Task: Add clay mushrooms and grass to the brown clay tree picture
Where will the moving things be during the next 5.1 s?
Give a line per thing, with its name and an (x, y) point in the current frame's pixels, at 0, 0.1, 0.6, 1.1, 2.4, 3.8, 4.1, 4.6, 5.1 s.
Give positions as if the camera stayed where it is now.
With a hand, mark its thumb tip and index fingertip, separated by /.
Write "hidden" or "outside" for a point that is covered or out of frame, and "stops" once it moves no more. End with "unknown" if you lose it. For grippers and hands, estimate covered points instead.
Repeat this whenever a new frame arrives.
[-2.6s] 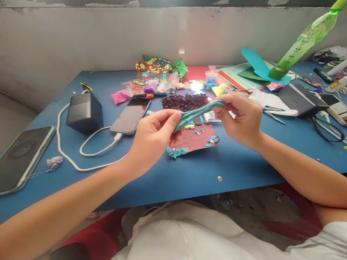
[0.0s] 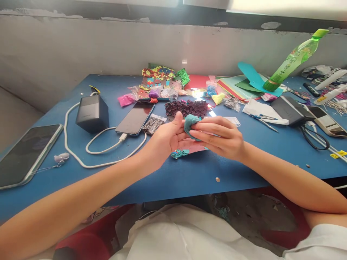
teal clay lump: (191, 124) (196, 120) (195, 137) (198, 136) (192, 136) (187, 150) hidden hidden hidden
left hand: (194, 116)/(200, 126) (202, 122)/(201, 129) (209, 133)/(200, 142) (203, 135)/(199, 141) (204, 135)/(199, 150) (198, 148)/(200, 152) (184, 152)/(185, 154) (186, 157)/(181, 156) (203, 169)/(204, 156)
right hand: (198, 141)/(189, 137) (199, 140)/(190, 137) (193, 148)/(190, 128) (201, 138)/(203, 135) (194, 146)/(203, 140) (210, 118)/(204, 118) (207, 110)/(209, 119) (205, 110)/(210, 113) (208, 105)/(217, 110)

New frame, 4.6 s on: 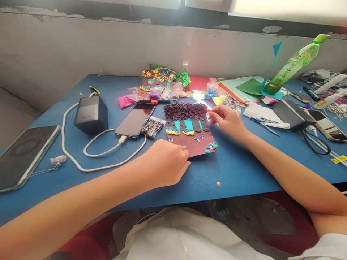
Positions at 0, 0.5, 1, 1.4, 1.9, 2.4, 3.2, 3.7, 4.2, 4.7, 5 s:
brown clay tree picture: (190, 131) (191, 131) (194, 132) (193, 131) (176, 133) (179, 131) (182, 134) stops
left hand: (186, 161)/(181, 159) (204, 174)/(205, 161) (217, 174)/(205, 168) (212, 170)/(203, 165) (199, 156)/(199, 155) (215, 169)/(198, 166) (202, 149)/(201, 147) (197, 148)/(202, 154) (201, 149)/(204, 158) (192, 133)/(196, 144) (191, 133)/(194, 143)
right hand: (207, 113)/(211, 116) (210, 108)/(219, 113) (211, 111)/(221, 114) (206, 117)/(215, 120) (195, 125)/(201, 123) (195, 127)/(207, 130) (197, 147)/(204, 136) (196, 156)/(205, 144) (196, 154)/(204, 144) (202, 146)/(201, 147) (209, 148)/(210, 150)

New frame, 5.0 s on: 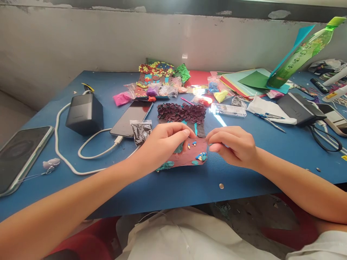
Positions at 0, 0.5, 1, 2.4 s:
left hand: (191, 133)/(195, 143) (192, 150)/(176, 159) (195, 147)/(181, 156) (189, 162)/(181, 176)
right hand: (211, 150)/(212, 152) (203, 139)/(205, 141) (202, 144)/(213, 145) (217, 132)/(218, 142)

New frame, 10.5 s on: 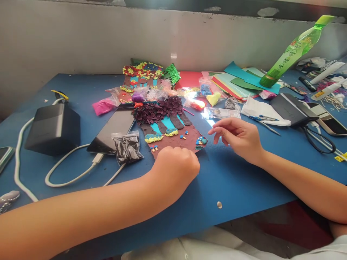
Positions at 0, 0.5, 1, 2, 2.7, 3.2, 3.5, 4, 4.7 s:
left hand: (179, 159)/(180, 170) (200, 178)/(188, 160) (206, 188)/(187, 160) (200, 185)/(178, 166) stops
right hand: (215, 127)/(214, 130) (208, 136)/(221, 138) (202, 153)/(220, 150) (208, 159)/(197, 165) (206, 158)/(188, 156) (207, 158)/(187, 158) (208, 159)/(188, 154) (205, 159)/(188, 158) (201, 157)/(191, 160)

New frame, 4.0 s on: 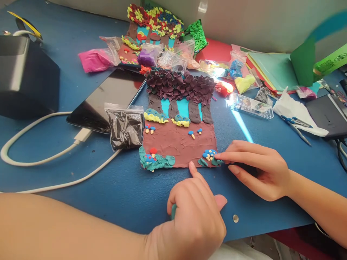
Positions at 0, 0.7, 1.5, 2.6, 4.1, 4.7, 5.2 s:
teal clay lump: (173, 212) (173, 210) (174, 209) (174, 209) (209, 207) (218, 197) (235, 218)
left hand: (216, 191)/(193, 168) (214, 191)/(192, 167) (221, 191)/(193, 167) (220, 192)/(193, 167) (223, 186)/(246, 185) (255, 229)/(253, 195) (258, 201)/(229, 227)
right hand: (233, 164)/(215, 160) (226, 159)/(214, 161) (226, 155)/(223, 157) (239, 160)/(222, 162) unknown

